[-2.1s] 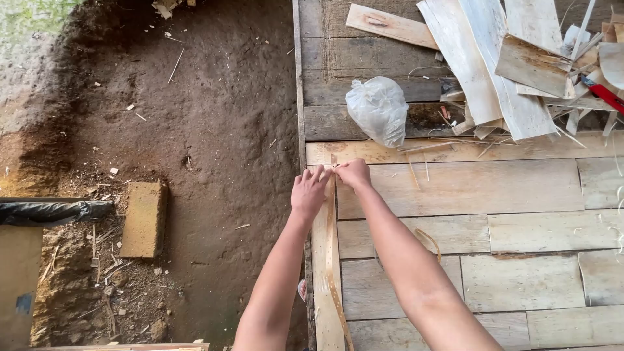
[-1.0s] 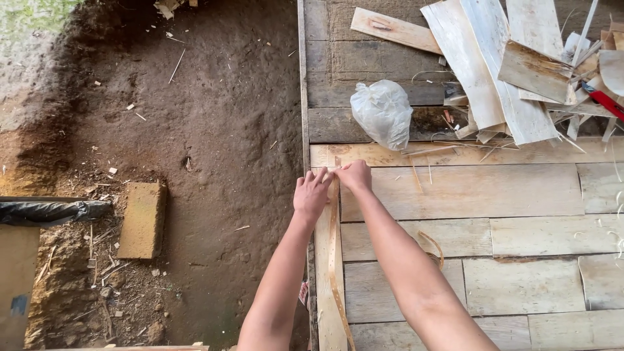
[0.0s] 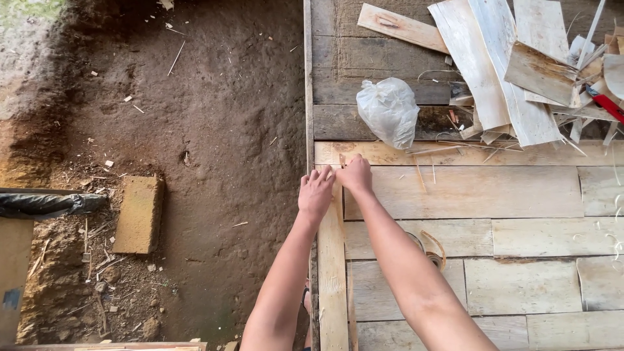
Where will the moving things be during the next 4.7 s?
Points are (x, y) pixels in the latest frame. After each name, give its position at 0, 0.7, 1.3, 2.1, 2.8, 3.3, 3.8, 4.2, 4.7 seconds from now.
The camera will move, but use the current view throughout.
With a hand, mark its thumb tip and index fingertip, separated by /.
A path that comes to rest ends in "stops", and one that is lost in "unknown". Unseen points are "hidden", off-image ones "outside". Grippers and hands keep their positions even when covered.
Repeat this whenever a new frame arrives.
left hand: (331, 199)/(333, 177) (332, 200)/(334, 179) (330, 200)/(338, 166) (328, 198)/(337, 169) (327, 196)/(340, 175) (328, 198)/(342, 184) (327, 202)/(340, 187) (328, 203)/(340, 186) (325, 199)/(337, 180)
right hand: (342, 172)/(349, 167) (342, 165)/(348, 172) (340, 171)/(348, 176) (341, 185)/(347, 185) (342, 204)/(344, 202) (341, 207)/(342, 206) (346, 217)/(348, 219) (402, 262)/(402, 252) (389, 260)/(390, 249)

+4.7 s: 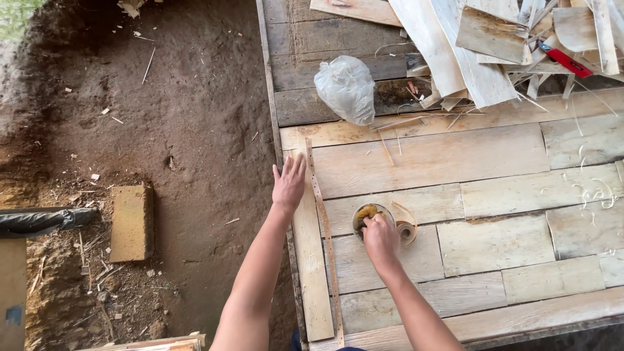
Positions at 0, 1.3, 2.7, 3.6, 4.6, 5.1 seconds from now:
left hand: (297, 180)/(306, 160) (304, 198)/(303, 161) (300, 194)/(309, 159) (303, 199)/(313, 166) (303, 200)/(313, 177) (299, 200)/(316, 182)
right hand: (364, 231)/(365, 221) (307, 171)/(316, 173) (313, 179)/(316, 179) (313, 185)/(317, 185) (312, 190)/(318, 190) (329, 204)/(331, 205)

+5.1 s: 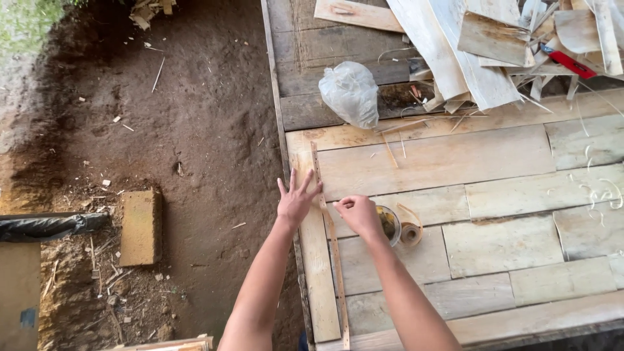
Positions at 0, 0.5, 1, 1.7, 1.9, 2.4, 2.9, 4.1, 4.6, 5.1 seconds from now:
left hand: (305, 203)/(321, 185) (306, 205)/(321, 189) (306, 205)/(321, 188) (308, 209)/(319, 183) (309, 210)/(320, 182) (309, 210)/(321, 186) (306, 204)/(321, 187) (313, 213)/(322, 200) (312, 221)/(324, 206) (311, 227)/(326, 213)
right hand: (334, 205)/(337, 208) (369, 236)/(374, 222) (375, 226)/(372, 222) (316, 197)/(323, 197) (321, 191)/(320, 197) (314, 205)/(317, 206) (320, 221)/(320, 225) (322, 233)/(321, 237) (326, 244)/(330, 249) (373, 233)/(379, 214)

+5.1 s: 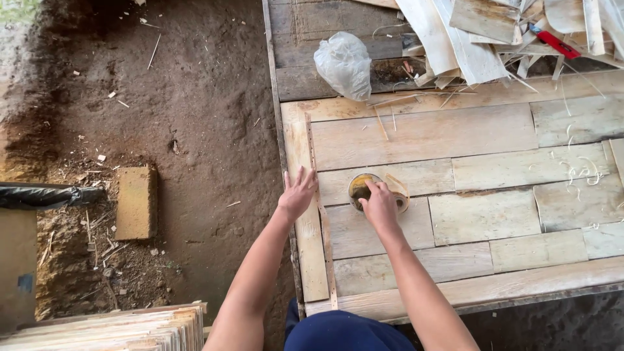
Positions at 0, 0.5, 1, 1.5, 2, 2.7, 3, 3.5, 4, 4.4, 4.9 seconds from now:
left hand: (302, 195)/(317, 182) (304, 200)/(318, 191) (302, 207)/(319, 191) (300, 206)/(317, 196) (300, 205)/(317, 193) (303, 207)/(318, 193) (303, 211)/(317, 196) (304, 214)/(317, 201) (308, 220)/(318, 207) (308, 227)/(320, 211) (308, 233)/(322, 217)
right hand: (361, 201)/(367, 183) (360, 192)/(363, 192) (361, 185)/(362, 184) (313, 204)/(321, 200) (316, 206)/(315, 211) (317, 222)/(317, 225) (318, 226)/(318, 230) (317, 231)/(318, 235) (320, 238)/(321, 242) (320, 242)/(320, 245) (320, 250)/(321, 253)

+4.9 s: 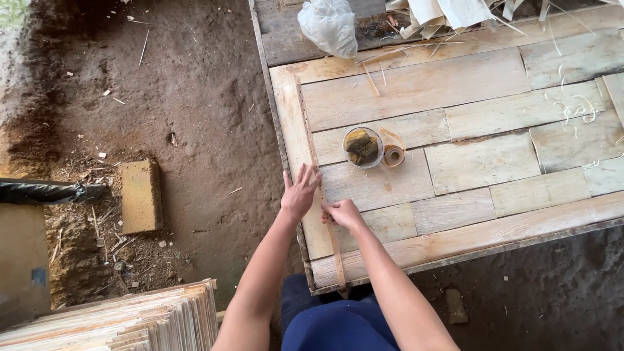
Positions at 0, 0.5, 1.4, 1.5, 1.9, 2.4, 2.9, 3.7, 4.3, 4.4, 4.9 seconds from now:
left hand: (308, 192)/(321, 175) (309, 197)/(322, 179) (305, 208)/(318, 182) (306, 205)/(317, 184) (303, 200)/(313, 178) (301, 196)/(314, 177) (304, 191)/(319, 178) (305, 198)/(319, 184) (305, 207)/(321, 191) stops
right hand: (321, 205)/(322, 210) (361, 158)/(359, 139) (362, 156)/(360, 150) (354, 156)/(356, 156) (319, 191)/(327, 189) (320, 185)/(322, 183) (318, 185)/(320, 185) (318, 204)/(322, 204) (321, 214)/(324, 214) (322, 215)/(325, 214) (325, 224)/(327, 224)

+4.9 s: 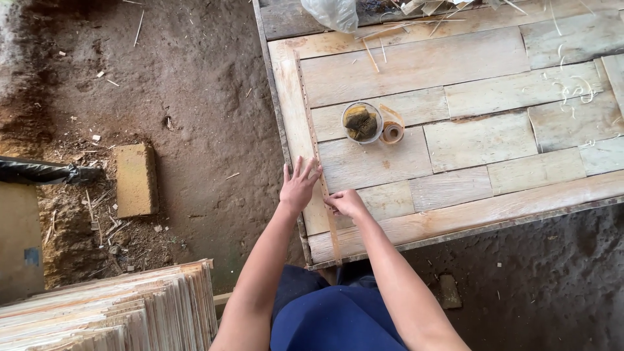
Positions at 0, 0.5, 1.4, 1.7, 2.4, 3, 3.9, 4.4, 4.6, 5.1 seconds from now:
left hand: (306, 186)/(322, 170) (305, 193)/(324, 174) (306, 198)/(323, 181) stops
right hand: (323, 200)/(326, 200) (361, 136)/(363, 125) (359, 127)/(360, 128) (342, 154)/(342, 154) (323, 201)/(331, 199) (325, 216)/(332, 201) (316, 203)/(326, 199) (322, 190)/(327, 185) (322, 184)/(323, 184) (321, 188)/(324, 189)

